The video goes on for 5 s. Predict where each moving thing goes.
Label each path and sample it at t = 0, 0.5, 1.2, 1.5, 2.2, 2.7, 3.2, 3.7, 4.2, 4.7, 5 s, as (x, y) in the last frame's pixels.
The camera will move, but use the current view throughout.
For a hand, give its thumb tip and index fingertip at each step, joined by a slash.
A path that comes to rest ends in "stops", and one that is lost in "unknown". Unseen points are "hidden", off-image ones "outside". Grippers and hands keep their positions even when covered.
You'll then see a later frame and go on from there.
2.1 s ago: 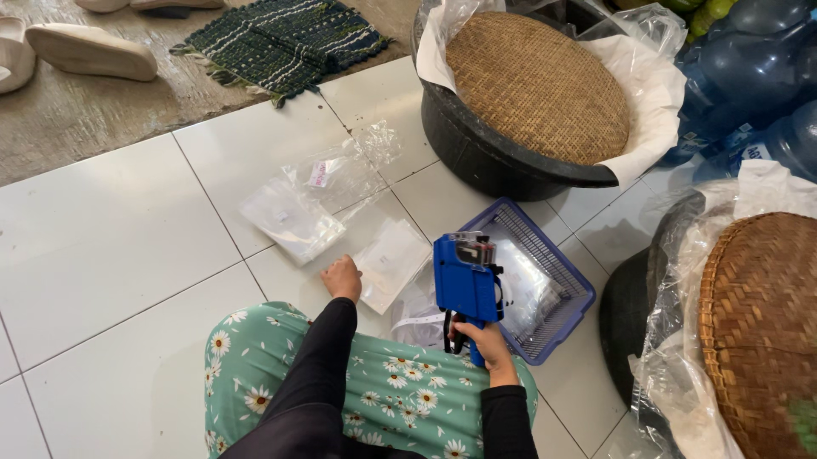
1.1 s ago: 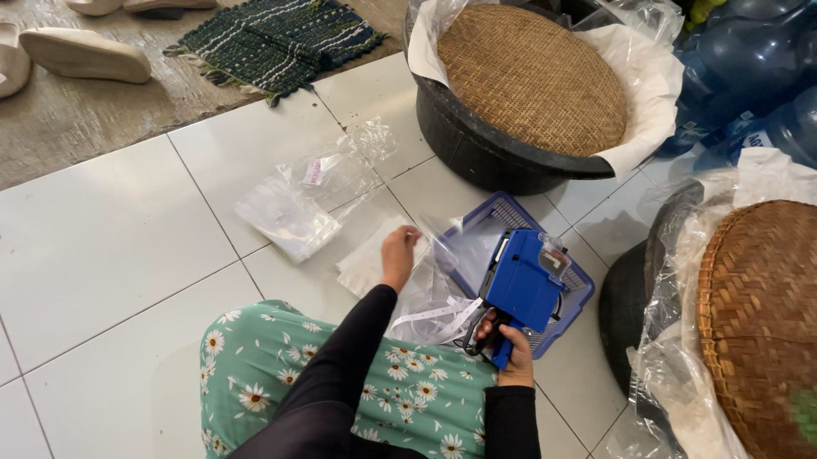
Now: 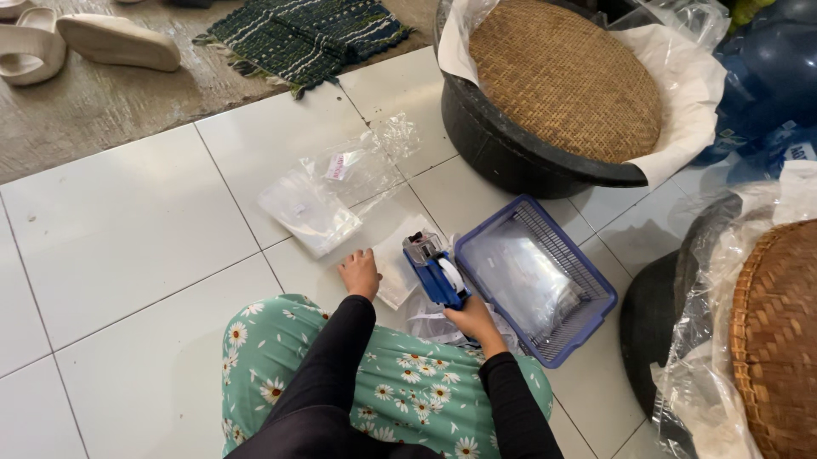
blue price label gun: (435, 273) (433, 273) (487, 283) (512, 288) (527, 291) (477, 275) (427, 275) (434, 280) (454, 287) (460, 279) (465, 281)
small clear plastic bag: (397, 261) (397, 261) (397, 261) (396, 241) (483, 259) (531, 277) stops
left hand: (381, 275)/(371, 250) (381, 275)/(370, 251) (377, 269)/(365, 242) (366, 234)/(369, 231) (474, 255)/(462, 242) (393, 270)/(375, 240) (385, 278)/(373, 247) (386, 280)/(372, 249) (395, 266)/(409, 252) (389, 278)/(372, 250) (374, 258)/(359, 250)
right hand: (442, 309)/(451, 302) (449, 308)/(455, 298) (474, 326)/(468, 318) (495, 334)/(484, 321) (506, 339)/(493, 326) (471, 322)/(467, 312) (436, 315)/(445, 306) (450, 317)/(455, 303) (466, 330)/(471, 328) (458, 322)/(458, 317) (458, 325)/(457, 319)

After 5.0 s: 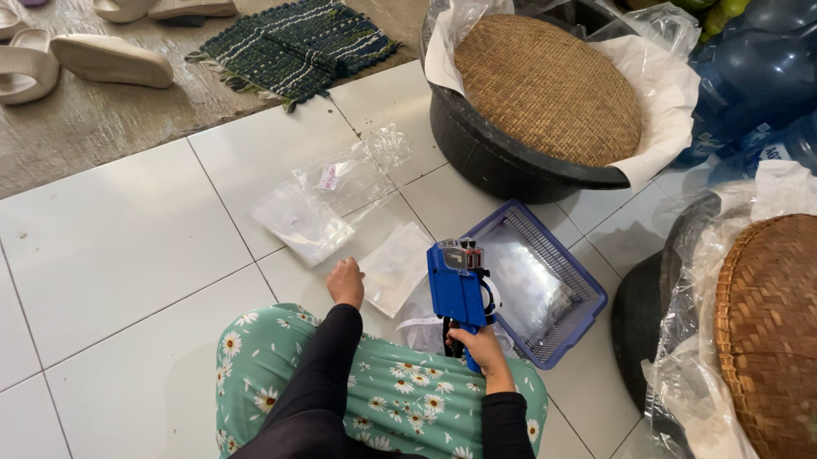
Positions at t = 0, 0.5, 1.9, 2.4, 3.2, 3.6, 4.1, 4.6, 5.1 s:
blue price label gun: (458, 287) (454, 287) (427, 284) (438, 296) (470, 291) (467, 289) (546, 296) (517, 283) (505, 280)
small clear plastic bag: (396, 266) (395, 265) (523, 280) (523, 280) (523, 280) (523, 280) hidden hidden hidden
small clear plastic bag: hidden hidden (400, 264) (400, 264) (400, 264) (399, 267) (444, 228) (523, 283) (523, 283)
left hand: (368, 267)/(353, 259) (355, 264)/(354, 263) (377, 282)/(373, 256) (378, 281)/(369, 261) (399, 283)/(376, 246) (363, 265)/(352, 265) (411, 237)/(416, 246) (435, 257)/(421, 249) (384, 304)/(373, 300)
right hand: (453, 331)/(452, 325) (449, 330)/(450, 322) (439, 322)/(444, 309) (454, 333)/(456, 316) (464, 332)/(465, 326) (463, 331)/(465, 324) (521, 333)/(510, 320) (499, 308)/(486, 301) (492, 300)/(481, 302)

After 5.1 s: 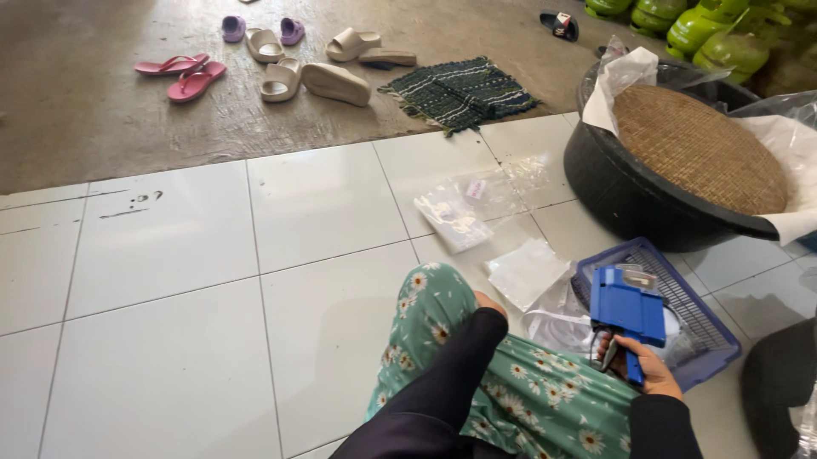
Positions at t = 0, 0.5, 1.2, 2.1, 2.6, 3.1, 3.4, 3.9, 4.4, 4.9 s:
blue price label gun: (625, 310) (652, 312) (616, 308) (552, 300) (541, 297) (532, 291) (538, 305) (575, 306) (576, 293) (594, 296)
small clear plastic bag: (527, 273) (527, 273) (527, 273) (527, 273) (527, 273) (527, 273) (527, 273) (527, 273) (527, 273) (507, 238)
left hand: (496, 309)/(485, 304) (506, 313)/(497, 307) (499, 307)/(497, 299) (518, 322)/(490, 269) (500, 298)/(496, 257) (495, 305)/(497, 265) (494, 304)/(497, 264) (488, 306)/(517, 275) (497, 296)/(497, 258) (485, 248)/(484, 251)
right hand: (609, 325)/(595, 326) (629, 328)/(614, 327) (595, 339)/(587, 331) (557, 340)/(559, 338) (544, 337)/(548, 337) (539, 332)/(544, 335) (550, 345)/(554, 342) (573, 347)/(572, 349) (565, 334)/(564, 332) (576, 331)/(574, 325)

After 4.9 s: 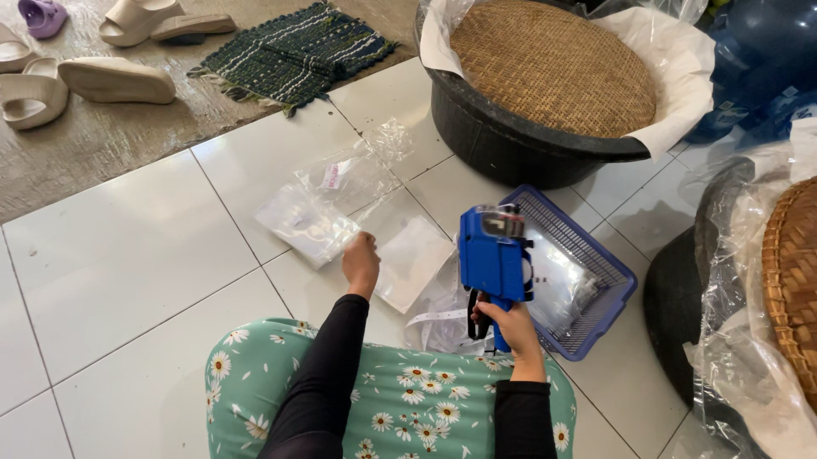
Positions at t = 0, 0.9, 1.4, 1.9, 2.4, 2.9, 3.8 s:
blue price label gun: (493, 260) (476, 265) (463, 271) (435, 270) (456, 289) (477, 265) (593, 261)
small clear plastic bag: (382, 227) (540, 268) (540, 268) (540, 268) (540, 268) (540, 268) hidden
small clear plastic bag: (411, 264) (411, 264) (411, 264) (411, 264) (411, 264) (408, 261) (502, 241)
left hand: (372, 237)/(373, 239) (397, 271)/(382, 244) (400, 287)/(387, 246) (395, 289)/(389, 252) (391, 287)/(380, 258) (368, 264)/(367, 259) (468, 215)/(473, 201)
right hand: (482, 304)/(480, 297) (479, 315)/(481, 296) (472, 314)/(476, 308) (454, 311)/(460, 300) (478, 334)/(483, 321) (480, 309)/(483, 305) (549, 286)/(549, 276)

